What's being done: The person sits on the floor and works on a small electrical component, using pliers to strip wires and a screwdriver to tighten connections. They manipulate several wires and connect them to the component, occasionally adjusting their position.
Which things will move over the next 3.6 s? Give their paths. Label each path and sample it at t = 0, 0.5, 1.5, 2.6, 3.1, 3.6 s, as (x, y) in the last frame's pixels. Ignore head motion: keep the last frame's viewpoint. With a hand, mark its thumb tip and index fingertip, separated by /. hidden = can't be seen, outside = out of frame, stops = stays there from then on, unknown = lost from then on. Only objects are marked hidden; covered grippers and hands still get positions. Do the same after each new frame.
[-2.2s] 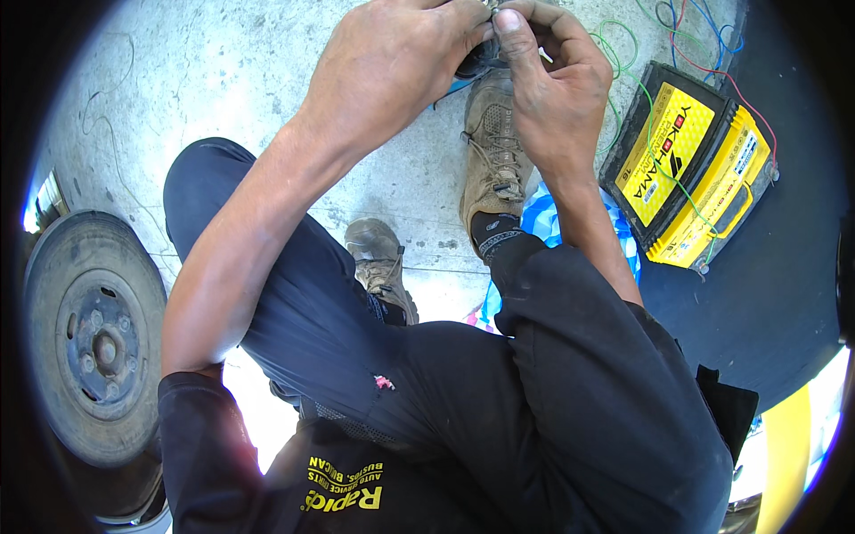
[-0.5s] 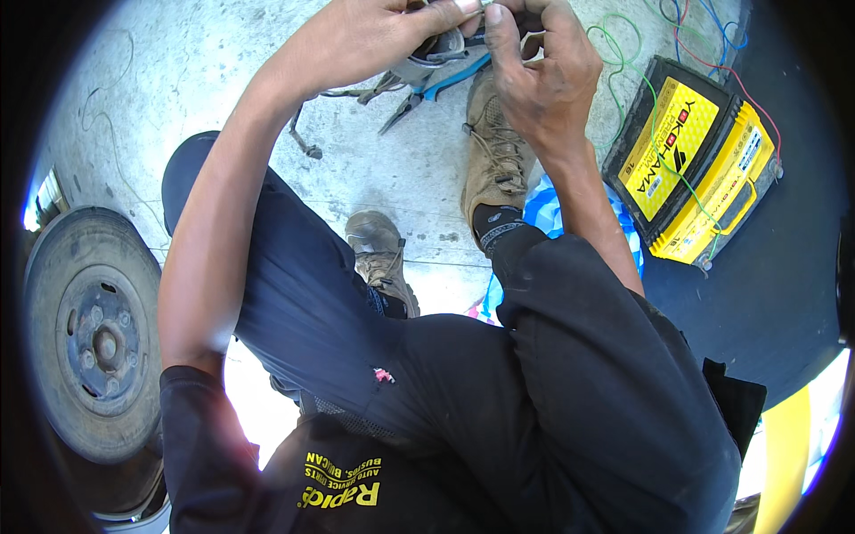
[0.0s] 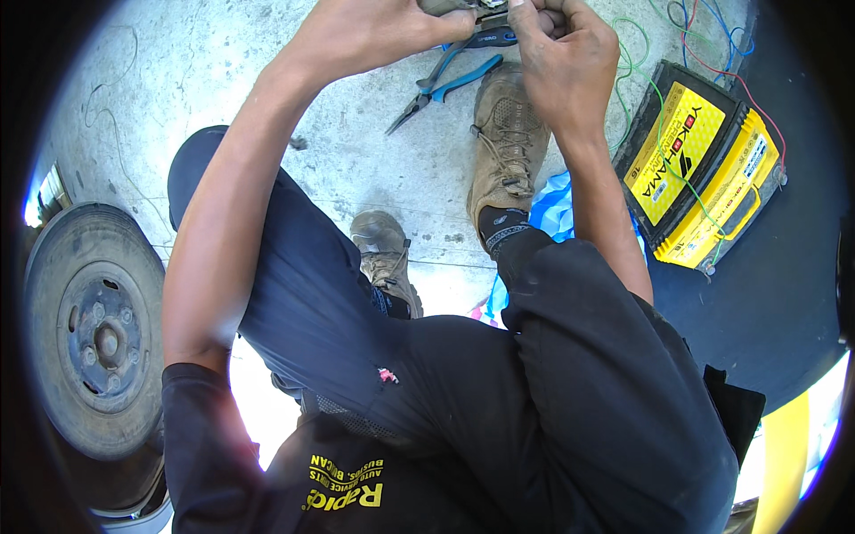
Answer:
blue and black screwdriver: (484, 39) (484, 39) (487, 47) (593, 21) (596, 19) (614, 15)
sheathed cable with grey connector: (340, 143) (364, 152) (324, 144) (414, 156) (417, 157) (429, 150)
left hand: (471, 21)/outside outside outside outside outside outside
right hand: (521, 3)/(523, 13) (505, 5)/(506, 15) (508, 59)/(522, 39) (596, 34)/(630, 6) (595, 23)/outside (582, 7)/outside

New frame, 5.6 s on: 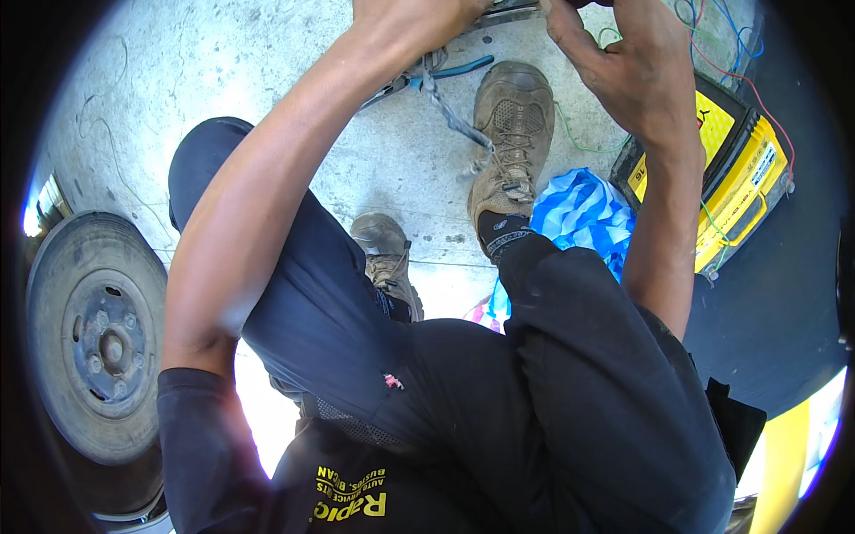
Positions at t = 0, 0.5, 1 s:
metal lamp housing with bracket: (492, 11) (489, 10) (473, 12)
sheathed cable with grey connector: (461, 124) (436, 117) (447, 115)
right hand: outside (552, 1)/outside outside

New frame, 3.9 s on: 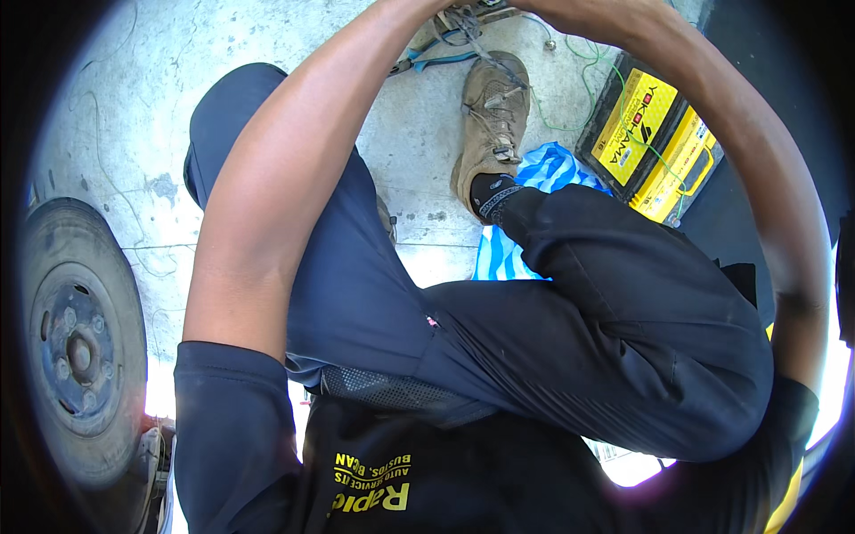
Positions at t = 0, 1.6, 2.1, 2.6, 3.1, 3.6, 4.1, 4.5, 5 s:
metal lamp housing with bracket: (474, 13) (474, 9) (466, 14) (472, 8) (474, 6) (480, 2) outside outside outside
blue and black screwdriver: hidden hidden hidden (539, 3) outside (569, 2) (583, 93) stops
sheathed cable with grey connector: (492, 64) (407, 26) (406, 43) (390, 17) (413, 32) (397, 41) (405, 25) (435, 53) (463, 59)
right hand: outside/(541, 0) (556, 0)/outside (548, 7)/(544, 8) (555, 2)/(554, 1) (555, 13)/(558, 17) (593, 20)/(593, 10) (570, 41)/(574, 24) outside outside

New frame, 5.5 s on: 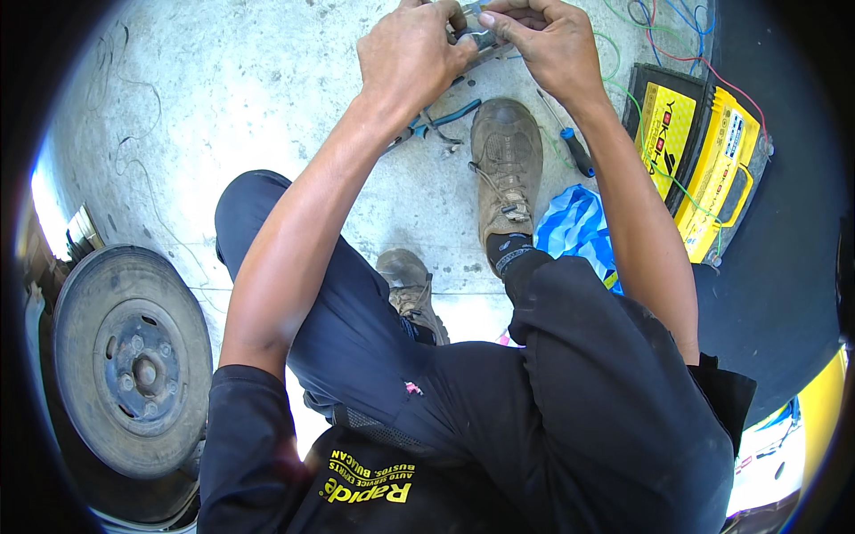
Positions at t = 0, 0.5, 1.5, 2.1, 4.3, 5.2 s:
metal lamp housing with bracket: (474, 33) (456, 47) (465, 47) (463, 46) (460, 52) (455, 35)
sheathed cable with grey connector: (441, 136) (407, 130) (412, 131) (413, 129) (335, 77) (357, 129)
left hand: (471, 41)/(449, 34) (445, 37)/(447, 27) (449, 45)/(447, 34) (451, 47)/(451, 37) (450, 52)/(459, 37) (433, 24)/(420, 22)
right hand: (484, 19)/(481, 13) (485, 33)/(479, 23) (486, 38)/(486, 32) (491, 45)/(491, 32) (474, 35)/(480, 36) (485, 8)/outside

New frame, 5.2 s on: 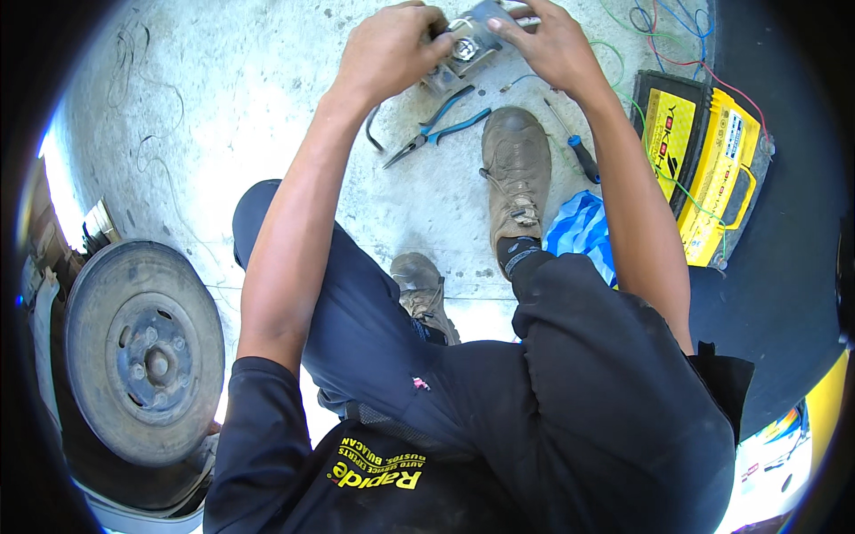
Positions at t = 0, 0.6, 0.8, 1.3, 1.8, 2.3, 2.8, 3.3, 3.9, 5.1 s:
metal lamp housing with bracket: (465, 47) (364, 18) stops
green wire: (609, 64) (609, 64) (609, 64) (609, 64) (618, 82) (514, 84) (479, 86) (468, 79) (465, 81) (481, 68)
sheathed cable with grey connector: (374, 136) (373, 118) (373, 118) (359, 90) (461, 74) (453, 77) (442, 62) (448, 56) stops
left hand: (443, 37)/(432, 35) (334, 13)/(327, 21) (342, 16)/(313, 15) (399, 133)/(400, 126) (448, 70)/(472, 63) (490, 91)/(483, 78) (473, 72)/(476, 67) (475, 71)/(474, 66) (469, 63)/(471, 61) (468, 66)/(459, 61)
right hand: (492, 21)/(497, 1) (542, 80)/(536, 70) (581, 57)/(578, 46) (597, 172)/(593, 165) (565, 145)/(571, 139) (521, 105)/(512, 88) (496, 75)/(500, 64) (493, 68)/(484, 60) (497, 64)/(490, 53) (477, 64)/(478, 61)

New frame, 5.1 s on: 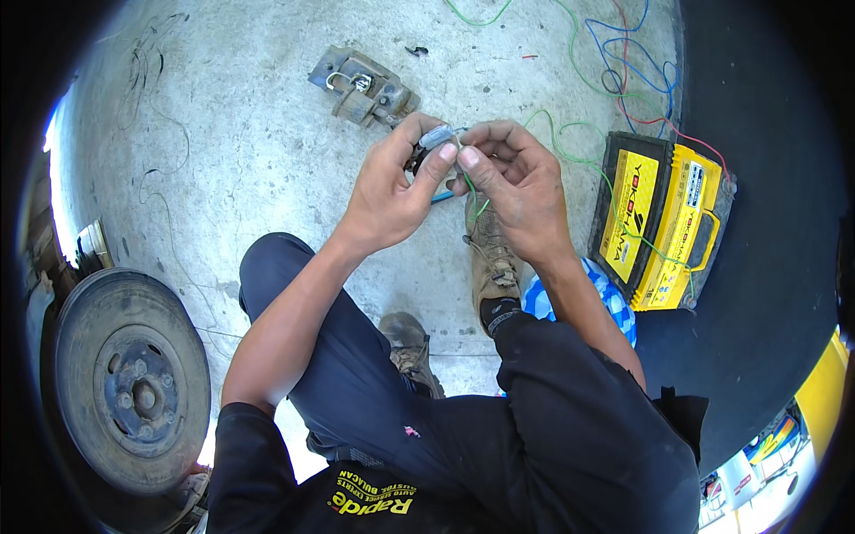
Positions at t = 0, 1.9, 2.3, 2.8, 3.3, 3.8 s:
green wire: (469, 180) (490, 191) (477, 184) (509, 121) (514, 172) (513, 178)
left hand: (456, 150)/(448, 143) (450, 149)/(449, 135) (450, 151)/(446, 135) (455, 156)/(451, 140) (422, 152)/(455, 148) (432, 155)/(457, 147)
right hand: (464, 149)/(465, 144) (469, 157)/(466, 136) (462, 155)/(459, 143) (505, 137)/(506, 134) (477, 151)/(475, 136) (473, 157)/(475, 141)

